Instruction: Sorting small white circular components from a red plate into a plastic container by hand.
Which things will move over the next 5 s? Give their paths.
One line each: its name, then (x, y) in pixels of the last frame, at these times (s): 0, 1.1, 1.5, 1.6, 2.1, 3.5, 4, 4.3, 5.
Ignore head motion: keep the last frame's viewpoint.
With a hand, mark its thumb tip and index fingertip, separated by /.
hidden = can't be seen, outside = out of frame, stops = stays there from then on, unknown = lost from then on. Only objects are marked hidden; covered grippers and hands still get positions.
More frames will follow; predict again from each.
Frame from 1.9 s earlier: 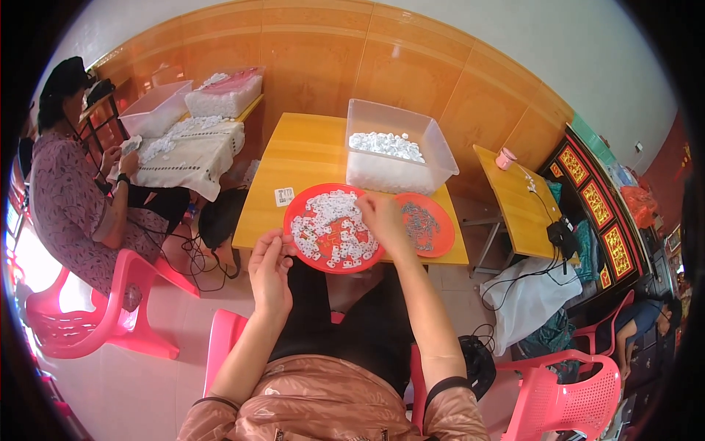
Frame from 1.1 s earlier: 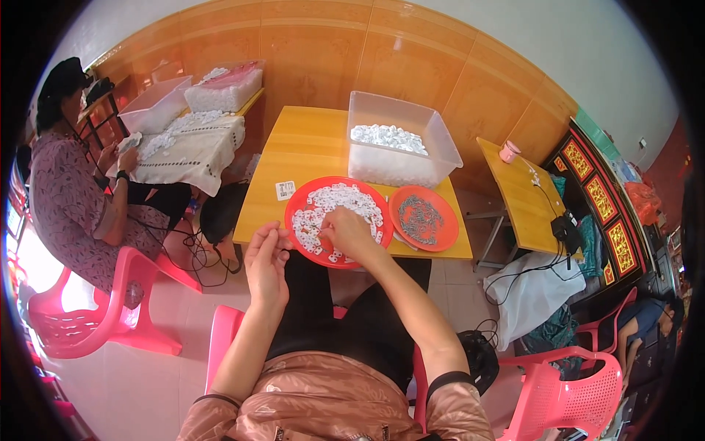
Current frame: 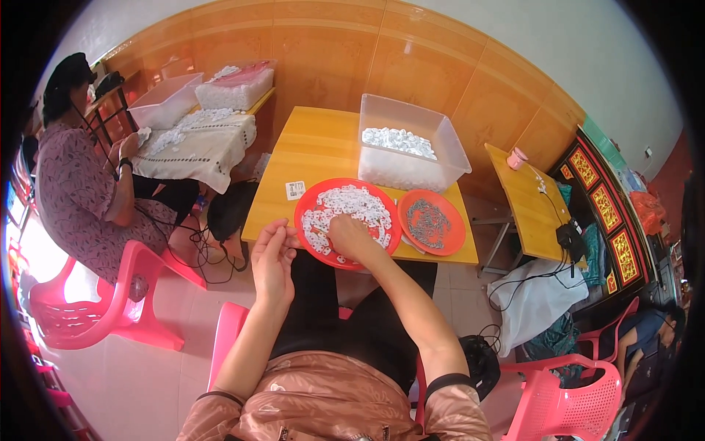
left hand: (282, 229)/(285, 221) (285, 231)/(289, 223) (285, 231)/(290, 223) (284, 231)/(288, 223) (284, 231)/(288, 223) (346, 231)/(346, 229) (348, 215)/(348, 216) (366, 204)/(371, 212) (330, 204)/(335, 203)
right hand: (332, 235)/(341, 232) (370, 213)/(371, 214) (363, 220)/(364, 221) (360, 222)/(361, 222) (352, 227)/(355, 225) (372, 238)/(370, 232) (368, 237)/(364, 231) (386, 224)/(381, 217) (361, 208)/(357, 201)

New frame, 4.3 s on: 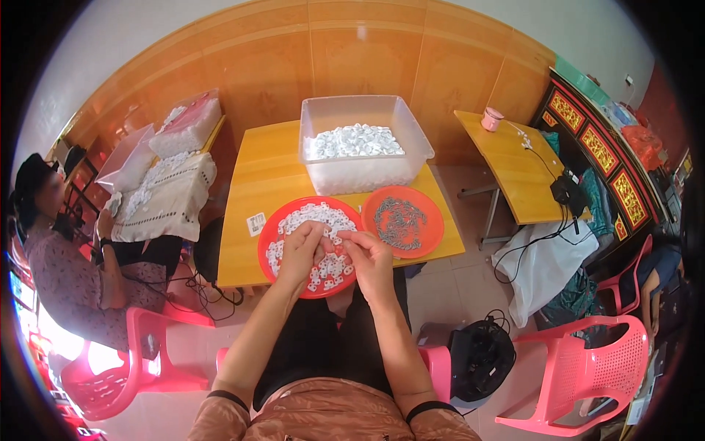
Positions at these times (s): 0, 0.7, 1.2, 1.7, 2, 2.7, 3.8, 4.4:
small white round plastic base: hidden (289, 238) (293, 248) (289, 277) (287, 293) (289, 306) stops
left hand: (323, 226)/(332, 232) (283, 240)/(289, 237) (288, 253)/(290, 243) (296, 282)/(299, 278) (284, 294)/(286, 291) (288, 307)/(291, 305) stops
right hand: (349, 243)/(342, 236) (315, 235)/(310, 229) (325, 259)/(316, 244) (314, 285)/(303, 270) (316, 296)/(311, 286) (309, 307)/(303, 295) stops

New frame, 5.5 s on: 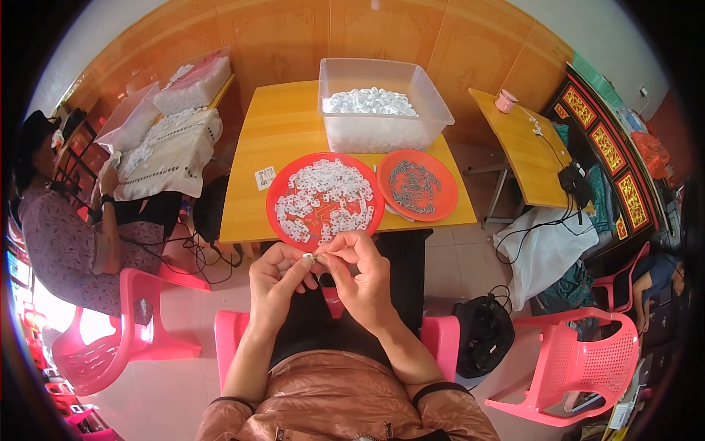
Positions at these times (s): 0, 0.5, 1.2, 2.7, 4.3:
small white round plastic base: (308, 257) (311, 256) (312, 253) (303, 241) (305, 242)
left hand: (308, 260)/(309, 261) (312, 258)/(312, 260) (311, 256)/(313, 255) (303, 242)/(304, 244) (305, 242)/(305, 244)
right hand: (330, 253)/(335, 247) (329, 254)/(342, 255) (326, 254)/(327, 249) (366, 223)/(370, 219) (353, 229)/(353, 228)

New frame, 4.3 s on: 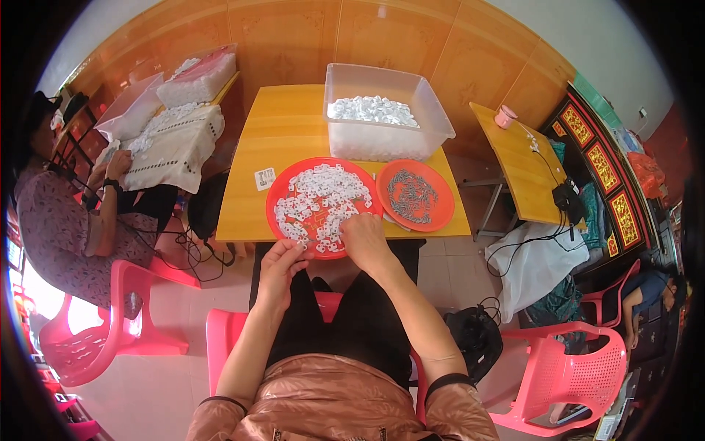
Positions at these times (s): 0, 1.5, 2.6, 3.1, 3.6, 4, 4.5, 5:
small white round plastic base: (302, 245) (296, 245) (294, 248) (289, 262) stops
small white round plastic cap: hidden (305, 234) (300, 241) (291, 258) (289, 254) (293, 254) stops
left hand: (301, 245)/(302, 247) (297, 247)/(298, 247) (297, 252)/(297, 243) (295, 269)/(306, 250) (295, 262)/(305, 246) (288, 261)/(302, 244) stops
right hand: (348, 234)/(349, 233) (319, 236)/(311, 219) (311, 246)/(306, 234) (307, 259)/(323, 244) (300, 254)/(299, 266) (301, 255)/(298, 265) (294, 275)/(301, 256) (296, 269)/(307, 258)

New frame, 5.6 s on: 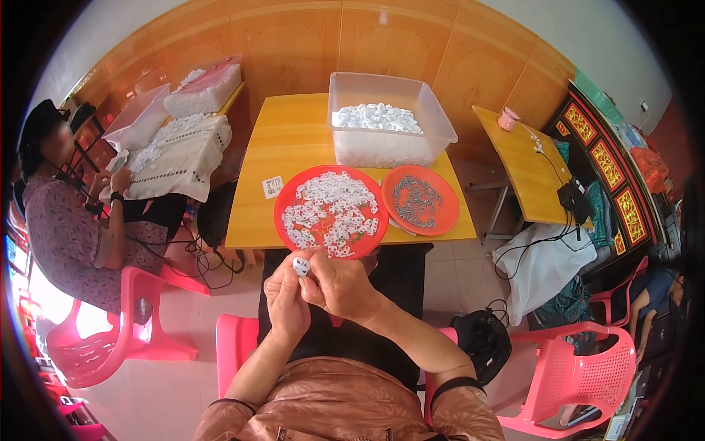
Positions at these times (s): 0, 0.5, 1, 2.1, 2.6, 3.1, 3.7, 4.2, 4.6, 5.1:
left hand: (287, 267)/(314, 252) (288, 273)/(314, 257) (287, 276)/(312, 263) (298, 260)/(310, 247) (290, 251)/(304, 233) (286, 255)/(301, 248) outside outside outside outside
right hand: (304, 278)/(308, 259) (305, 282)/(308, 265) (302, 286)/(306, 266) (313, 254)/(300, 265) (315, 258)/(307, 269) (361, 179)/(354, 176) (337, 245)/(327, 255) (324, 260)/(321, 270) stops

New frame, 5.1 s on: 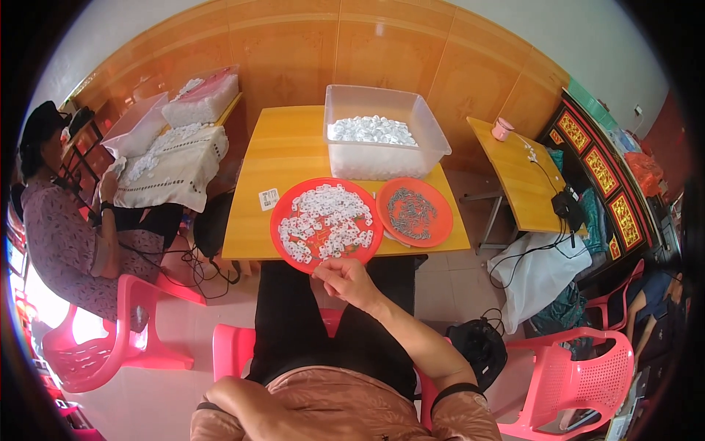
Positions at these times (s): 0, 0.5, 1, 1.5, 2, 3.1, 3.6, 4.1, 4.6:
left hand: outside outside outside outside (280, 248)/(281, 258) (300, 261)/(300, 265) (296, 263)/(301, 267) stops
right hand: (321, 271)/(320, 280) (316, 282)/(319, 291) (310, 293)/(314, 299) (312, 297)/(317, 302) (318, 271)/(321, 273) (312, 243)/(303, 238) (318, 243)/(307, 239) (318, 257)/(317, 254) (327, 234)/(328, 234)

